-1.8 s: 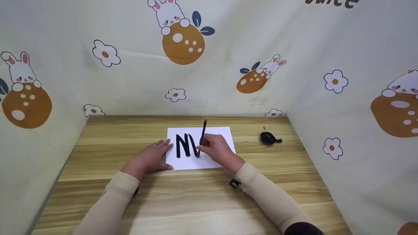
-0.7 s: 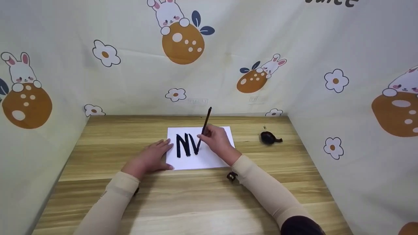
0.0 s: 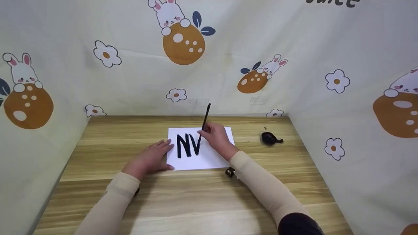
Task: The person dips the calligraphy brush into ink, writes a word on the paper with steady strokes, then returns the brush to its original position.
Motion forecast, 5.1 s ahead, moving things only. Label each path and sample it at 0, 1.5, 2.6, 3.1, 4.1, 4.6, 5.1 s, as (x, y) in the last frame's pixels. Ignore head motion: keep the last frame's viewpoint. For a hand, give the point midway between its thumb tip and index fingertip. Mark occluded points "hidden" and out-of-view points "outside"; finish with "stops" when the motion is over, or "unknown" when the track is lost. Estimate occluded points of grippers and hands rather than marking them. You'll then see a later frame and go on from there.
dark calligraphy brush: (204, 123) (207, 115) (210, 118) (210, 121) (208, 123) (208, 126) (208, 132)
right hand: (197, 133) (200, 123) (204, 124) (204, 126) (202, 132) (202, 135) (202, 142)

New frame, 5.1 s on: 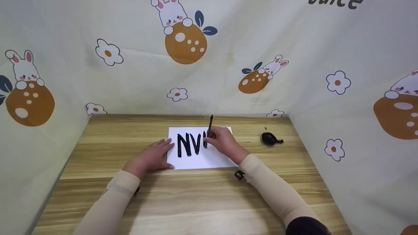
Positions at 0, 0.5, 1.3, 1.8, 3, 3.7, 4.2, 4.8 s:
dark calligraphy brush: (209, 131) (209, 136) (209, 139) (219, 129) (220, 127) (218, 129) (217, 133) (221, 129)
right hand: (203, 141) (203, 146) (203, 150) (210, 139) (213, 133) (211, 137) (210, 142) (213, 137)

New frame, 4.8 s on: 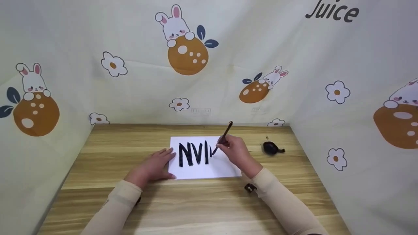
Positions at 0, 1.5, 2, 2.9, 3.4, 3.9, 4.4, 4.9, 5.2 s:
dark calligraphy brush: (222, 138) (224, 136) (224, 137) (217, 139) (219, 136) (227, 132) (229, 128) (228, 130) (227, 132)
right hand: (215, 146) (217, 141) (218, 145) (211, 150) (211, 147) (219, 140) (223, 135) (221, 136) (220, 139)

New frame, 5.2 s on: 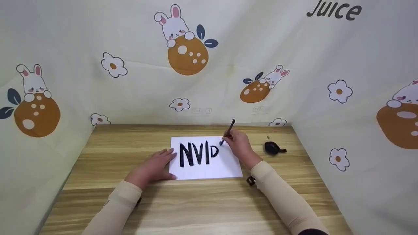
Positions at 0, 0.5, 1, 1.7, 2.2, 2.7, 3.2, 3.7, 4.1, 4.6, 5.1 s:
dark calligraphy brush: (228, 132) (228, 135) (228, 139) (227, 141) (228, 143) (227, 147) (228, 149) (240, 135) (239, 132) (237, 133) (236, 136)
right hand: (221, 140) (221, 144) (222, 148) (221, 149) (221, 153) (222, 158) (222, 159) (230, 144) (231, 139) (229, 140) (228, 143)

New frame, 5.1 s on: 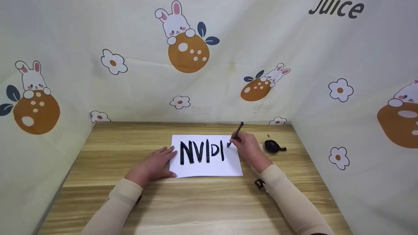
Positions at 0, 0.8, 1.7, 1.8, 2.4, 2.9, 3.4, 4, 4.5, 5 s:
dark calligraphy brush: (236, 134) (234, 139) (242, 133) (241, 133) (240, 133) (242, 136) stops
right hand: (228, 141) (227, 149) (233, 138) (232, 138) (232, 140) (234, 143) (236, 147) (236, 143) stops

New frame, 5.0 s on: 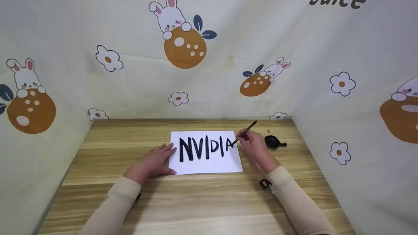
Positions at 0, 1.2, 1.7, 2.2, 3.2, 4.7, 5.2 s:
dark calligraphy brush: (244, 133) (252, 125) (254, 128) (260, 133) (288, 140) (283, 140) (282, 140)
right hand: (235, 139) (246, 128) (248, 130) (256, 130) (284, 137) (281, 141) (282, 140)

